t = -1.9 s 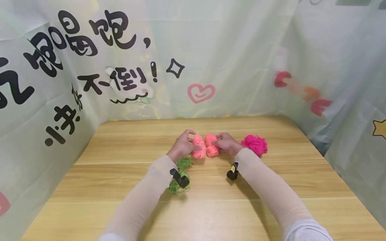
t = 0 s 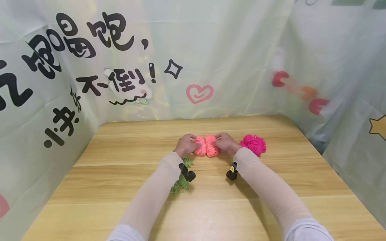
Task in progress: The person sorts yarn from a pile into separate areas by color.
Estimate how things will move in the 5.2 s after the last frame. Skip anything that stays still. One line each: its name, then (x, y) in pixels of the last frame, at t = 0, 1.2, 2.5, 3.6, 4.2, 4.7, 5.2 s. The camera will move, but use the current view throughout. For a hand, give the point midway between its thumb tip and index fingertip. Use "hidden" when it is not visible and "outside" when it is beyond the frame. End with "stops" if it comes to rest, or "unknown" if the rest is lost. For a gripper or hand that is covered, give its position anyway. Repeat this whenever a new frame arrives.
small green yarn ball: (187, 163) (187, 163) (183, 162) (182, 160) (180, 160) (178, 160) (177, 160)
green yarn ball with loose strand: (181, 183) (181, 183) (181, 183) (181, 179) (183, 180) (190, 180) (195, 176)
left hand: (202, 143) (191, 138) (190, 164) (187, 159) (185, 158) stops
right hand: (216, 141) (214, 137) (188, 175) (182, 179) (184, 180) (191, 183) (195, 181)

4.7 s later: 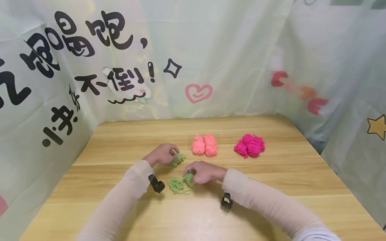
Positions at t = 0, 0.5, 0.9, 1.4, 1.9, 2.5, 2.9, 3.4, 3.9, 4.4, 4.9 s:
small green yarn ball: (177, 159) (176, 159) (176, 159) (176, 156) (174, 153) (169, 151) (167, 151) (166, 150) (162, 151) (159, 151) (156, 150)
green yarn ball with loose strand: (189, 179) (194, 175) (194, 176) (194, 175) (190, 174) (181, 176) (176, 182) (172, 186) (175, 189) (189, 180) (198, 177)
left hand: (182, 157) (181, 157) (181, 156) (181, 152) (178, 148) (174, 147) (171, 147) (169, 147) (166, 146) (162, 146) (158, 146)
right hand: (190, 183) (194, 180) (195, 181) (194, 179) (190, 177) (181, 178) (175, 183) (168, 186) (171, 195) (187, 188) (197, 181)

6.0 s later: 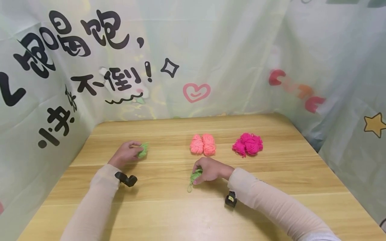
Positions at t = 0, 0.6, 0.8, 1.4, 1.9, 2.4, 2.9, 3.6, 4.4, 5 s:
green yarn ball with loose strand: (196, 175) (196, 175) (196, 175) (196, 175) (195, 171) (192, 166) (185, 163) (175, 160) (166, 155) (158, 152)
left hand: (145, 147) (140, 148) (139, 148) (139, 150) (139, 150) (137, 149) (137, 148) (135, 148) stops
right hand: (197, 180) (196, 181) (196, 181) (196, 180) (194, 176) (190, 169) (184, 161) (175, 156) (166, 151) (159, 148)

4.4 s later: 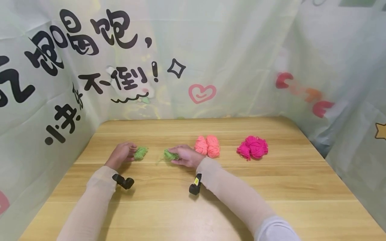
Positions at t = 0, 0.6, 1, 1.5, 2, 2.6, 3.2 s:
green yarn ball with loose strand: (170, 155) (163, 152) (158, 151) (153, 151) stops
right hand: (170, 152) (163, 149) (160, 147) (154, 150) (154, 148) (165, 140) (185, 130)

